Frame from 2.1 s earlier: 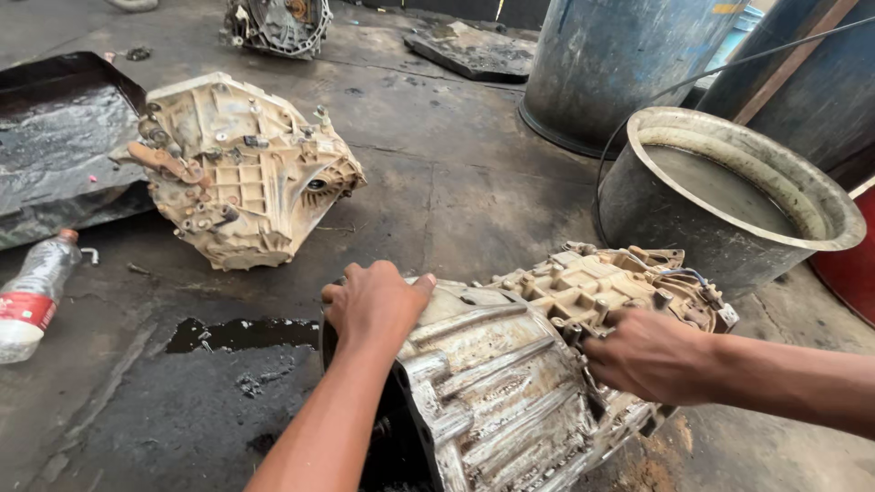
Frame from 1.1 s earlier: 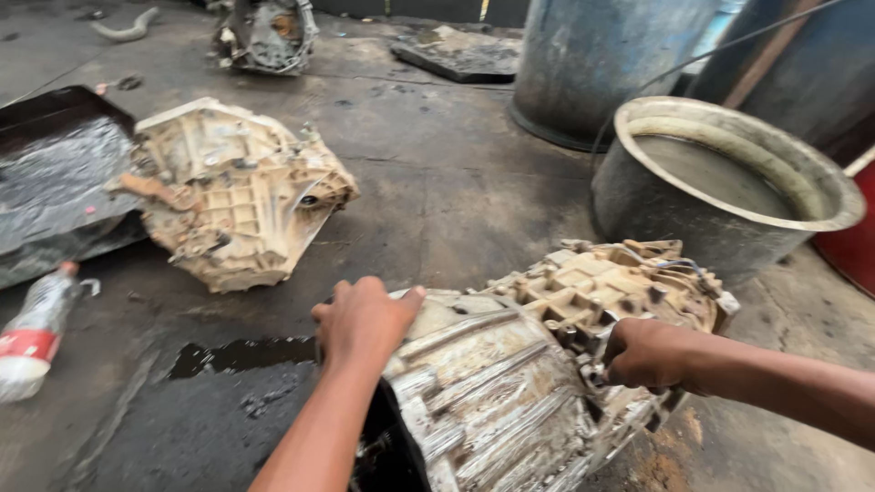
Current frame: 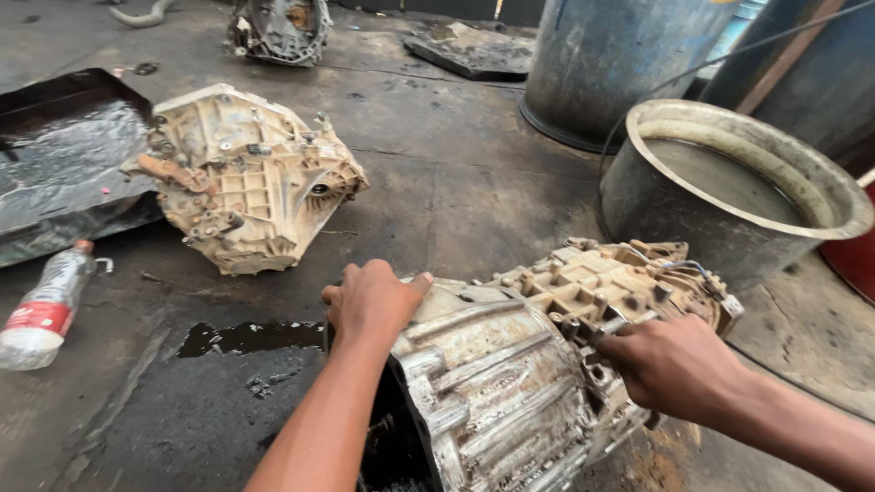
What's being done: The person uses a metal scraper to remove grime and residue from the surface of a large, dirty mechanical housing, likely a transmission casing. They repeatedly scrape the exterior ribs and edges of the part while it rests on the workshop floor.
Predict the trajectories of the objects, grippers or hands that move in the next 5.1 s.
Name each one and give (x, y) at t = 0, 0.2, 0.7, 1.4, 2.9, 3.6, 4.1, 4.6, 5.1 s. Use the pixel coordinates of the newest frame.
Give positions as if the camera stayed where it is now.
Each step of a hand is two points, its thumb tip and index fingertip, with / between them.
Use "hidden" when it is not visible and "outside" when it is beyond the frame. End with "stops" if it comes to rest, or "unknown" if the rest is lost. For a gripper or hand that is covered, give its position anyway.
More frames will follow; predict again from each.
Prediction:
flat metal scraper blade: (596, 347) (592, 348) (624, 383) (620, 357) (600, 422) (600, 416) (610, 412) stops
left hand: (430, 278)/(391, 284) (431, 277)/(393, 282) (434, 276)/(394, 280) (428, 278)/(387, 290) (428, 277)/(378, 280) (431, 271)/(381, 278) (431, 271)/(379, 278) (439, 271)/(379, 269) (432, 276)/(378, 284)
right hand: (618, 358)/(603, 356) (622, 364)/(602, 355) (614, 386)/(607, 372) (635, 399)/(618, 376) (608, 425)/(605, 444) (622, 421)/(617, 438) (621, 414)/(611, 438) (626, 418)/(623, 447) (612, 414)/(605, 443)

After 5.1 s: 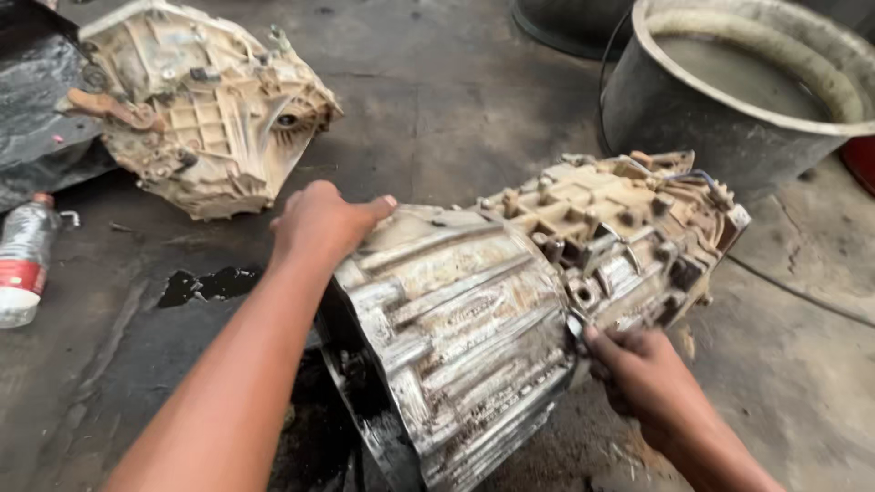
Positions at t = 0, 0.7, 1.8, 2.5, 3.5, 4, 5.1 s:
flat metal scraper blade: (578, 329) (627, 298) (561, 290) (555, 289) (566, 288) (566, 309) (567, 325)
left hand: (373, 207)/(316, 224) (371, 208)/(316, 216) (367, 203)/(313, 209) (368, 201)/(317, 205) (367, 199)/(318, 198) (368, 198)/(320, 199) (370, 207)/(310, 208)
right hand: (574, 331)/(568, 360) (635, 313)/(620, 312) (585, 313)/(545, 303) (588, 303)/(549, 298) (603, 310)/(583, 290) (579, 341)/(586, 329) (581, 353)/(581, 335)

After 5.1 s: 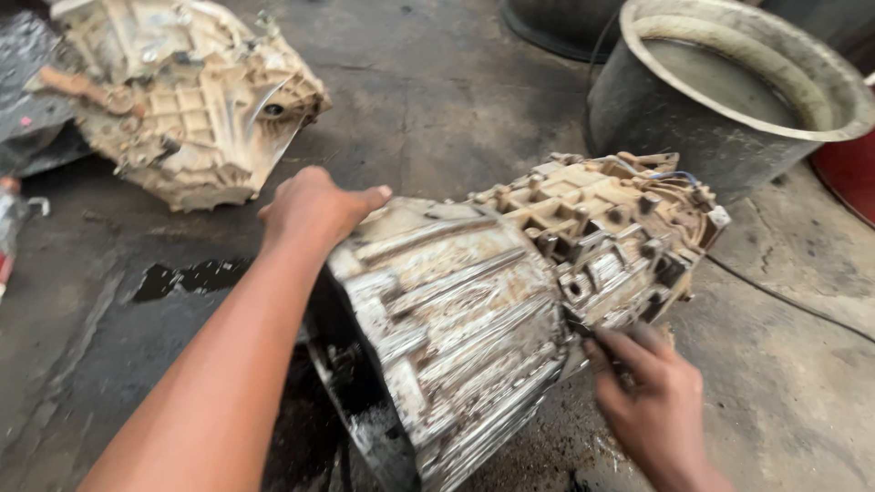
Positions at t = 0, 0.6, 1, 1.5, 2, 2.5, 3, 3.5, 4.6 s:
flat metal scraper blade: (578, 324) (580, 321) (574, 328) (580, 312) (578, 307) (561, 327) (552, 331) (537, 342) (580, 339)
left hand: (389, 198)/(330, 197) (392, 200)/(322, 209) (390, 204)/(315, 202) (388, 203)/(309, 203) (388, 202)/(310, 206) (391, 200)/(316, 207) (390, 200)/(313, 209) (387, 198)/(312, 207) (396, 198)/(323, 203)
right hand: (591, 351)/(592, 334) (587, 346)/(585, 328) (590, 351)/(581, 334) (585, 341)/(578, 319) (595, 331)/(591, 312) (574, 336)/(572, 317) (566, 341)/(563, 319) (552, 357)/(549, 328) (578, 374)/(566, 348)

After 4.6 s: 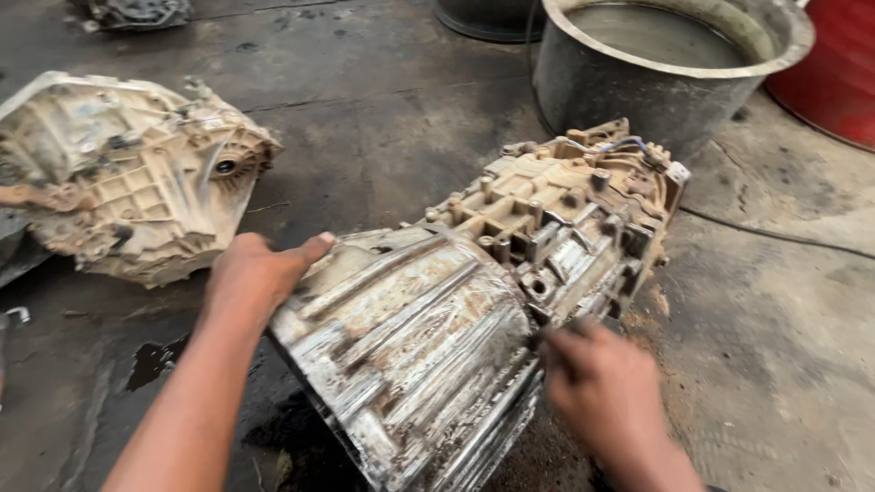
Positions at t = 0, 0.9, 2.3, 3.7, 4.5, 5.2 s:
flat metal scraper blade: (539, 339) (531, 359) (503, 361) (433, 456) outside outside
left hand: (328, 242)/(264, 261) (330, 242)/(267, 258) (332, 239)/(265, 254) (333, 233)/(265, 240) (332, 238)/(259, 248) (333, 239)/(261, 253)
right hand: (542, 374)/(527, 350) (567, 379)/(538, 353) (539, 376)/(512, 359) (473, 462)/(442, 439) outside/(478, 485) outside

